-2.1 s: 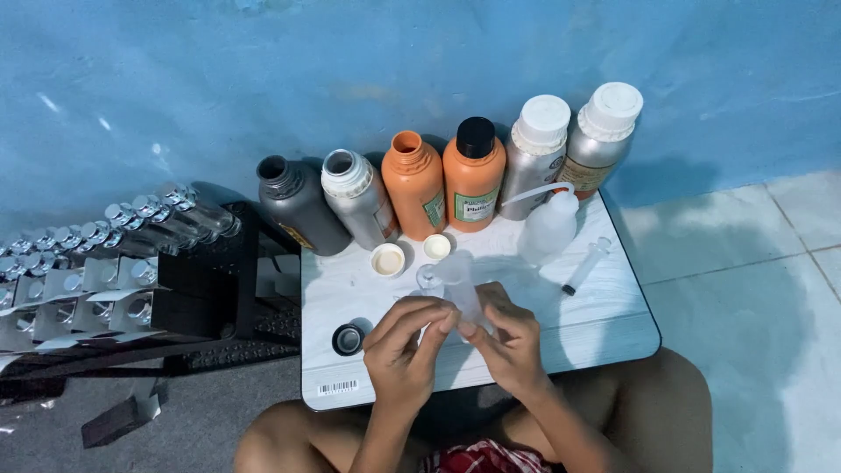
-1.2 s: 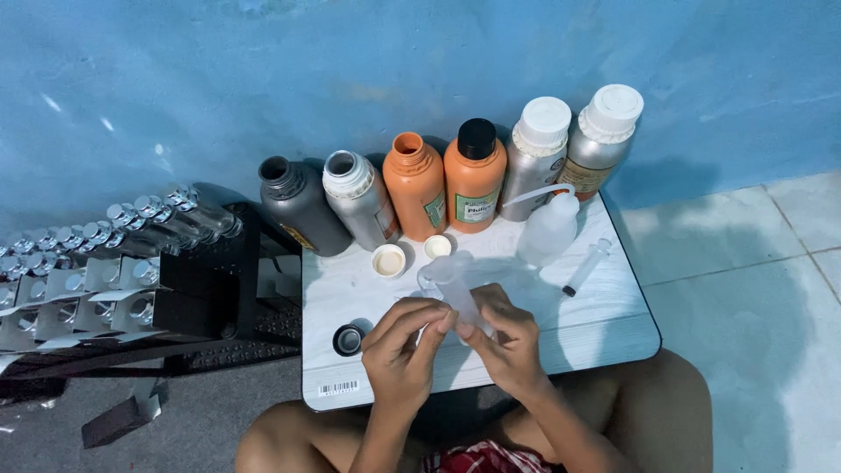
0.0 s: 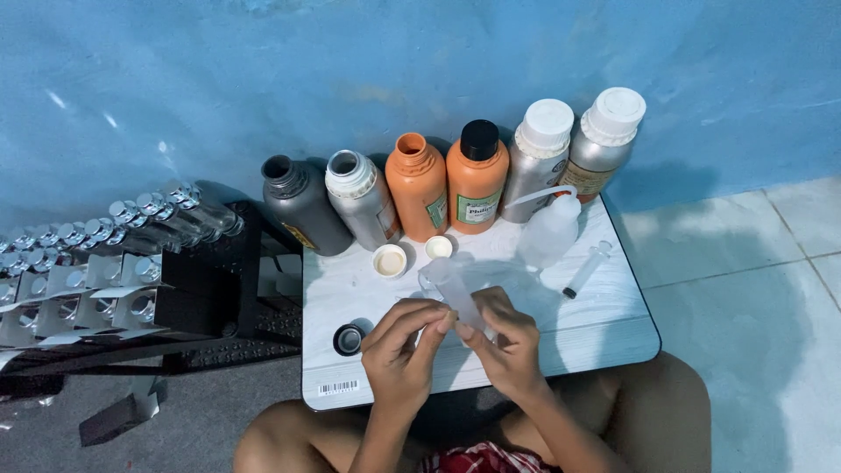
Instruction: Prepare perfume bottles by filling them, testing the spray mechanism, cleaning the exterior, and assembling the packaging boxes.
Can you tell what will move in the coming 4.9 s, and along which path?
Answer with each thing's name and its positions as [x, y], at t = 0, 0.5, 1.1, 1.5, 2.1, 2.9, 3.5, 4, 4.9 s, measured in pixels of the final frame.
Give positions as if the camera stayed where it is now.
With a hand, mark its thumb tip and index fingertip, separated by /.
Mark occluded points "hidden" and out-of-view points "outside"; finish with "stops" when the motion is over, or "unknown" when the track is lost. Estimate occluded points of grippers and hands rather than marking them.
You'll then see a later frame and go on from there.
translucent plastic measuring cylinder: [459, 301] [464, 295] [456, 302] [456, 301] [461, 297] [466, 292] [458, 294] [451, 301] [529, 264]
right hand: [458, 325]/[453, 319] [460, 322]/[455, 316] [455, 324]/[467, 340] [455, 325]/[451, 327] [459, 322]/[458, 328] [460, 320]/[455, 314] [456, 321]/[472, 342] [449, 329]/[443, 321] [512, 302]/[503, 284]

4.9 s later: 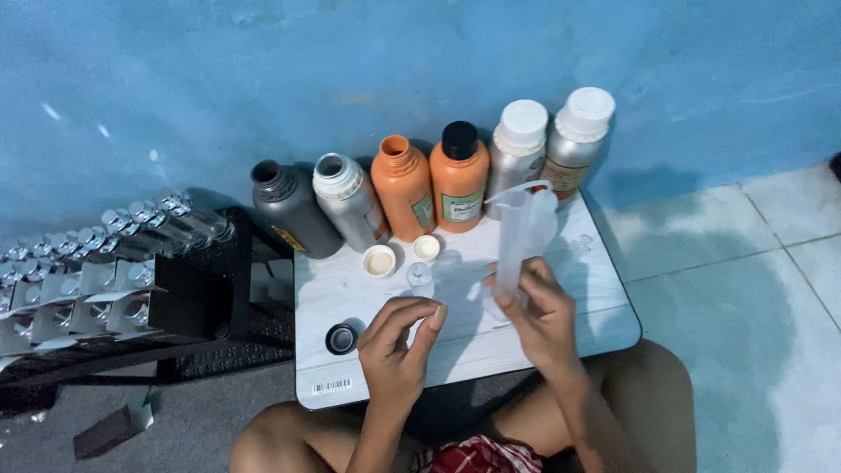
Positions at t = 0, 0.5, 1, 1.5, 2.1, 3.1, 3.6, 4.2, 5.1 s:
translucent plastic measuring cylinder: [510, 256] [628, 283] [604, 292] [607, 291] [581, 297] stops
small clear plastic funnel: [515, 269] [515, 269] [515, 269] [512, 278] [476, 311] [448, 304] [433, 264] [425, 272] [421, 284]
left hand: [440, 315]/[439, 308] [509, 337]/[505, 332] [540, 281]/[524, 260] [524, 278]/[523, 273] [484, 320]/[472, 326] [449, 316]/[435, 313] [421, 293]/[404, 277] [429, 295]/[411, 273] [528, 344]/[518, 320]
right hand: [497, 294]/[487, 278] [596, 303]/[605, 306] [579, 313]/[605, 287] [575, 324]/[619, 287] [558, 328]/[582, 303] [434, 312]/[442, 291] [426, 267]/[435, 254] [417, 282]/[417, 270] [576, 326]/[531, 322]

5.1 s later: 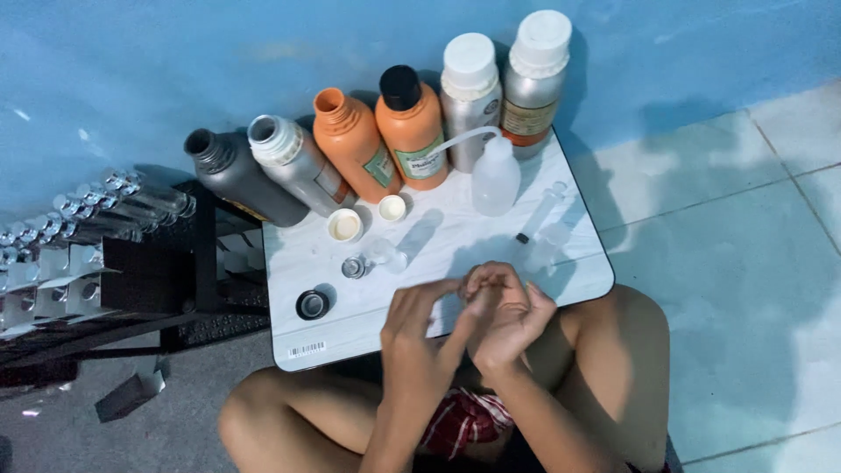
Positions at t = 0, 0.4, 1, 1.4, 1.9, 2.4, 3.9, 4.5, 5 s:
translucent plastic measuring cylinder: [547, 247] [532, 247] [528, 261] [495, 227] [465, 228] [460, 239] stops
left hand: [470, 308]/[461, 285] [552, 268]/[542, 212] [539, 285]/[480, 221] [401, 265]/[344, 225] [389, 272]/[356, 255] [378, 266]/[363, 248] [359, 259]/[362, 252] stops
right hand: [529, 286]/[484, 285] [564, 259]/[513, 247] [551, 260]/[521, 242] [514, 227]/[492, 218] [480, 218]/[466, 212] [458, 235]/[452, 230] [451, 244]/[448, 236] [450, 244]/[447, 236] [456, 243]/[454, 235]

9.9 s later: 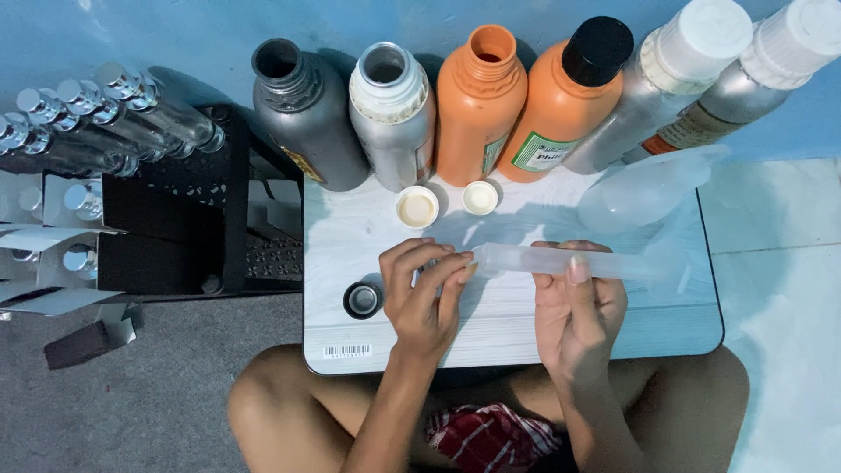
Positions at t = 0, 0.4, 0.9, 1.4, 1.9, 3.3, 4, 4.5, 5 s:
translucent plastic measuring cylinder: [576, 263] [577, 265] [578, 266] [581, 267] [584, 266] [590, 265] stops
right hand: [578, 268]/[572, 252] [578, 269]/[574, 254] [579, 269]/[577, 256] [581, 271]/[579, 257] [584, 271]/[583, 256] [589, 265]/[586, 252] [592, 267]/[590, 249] stops

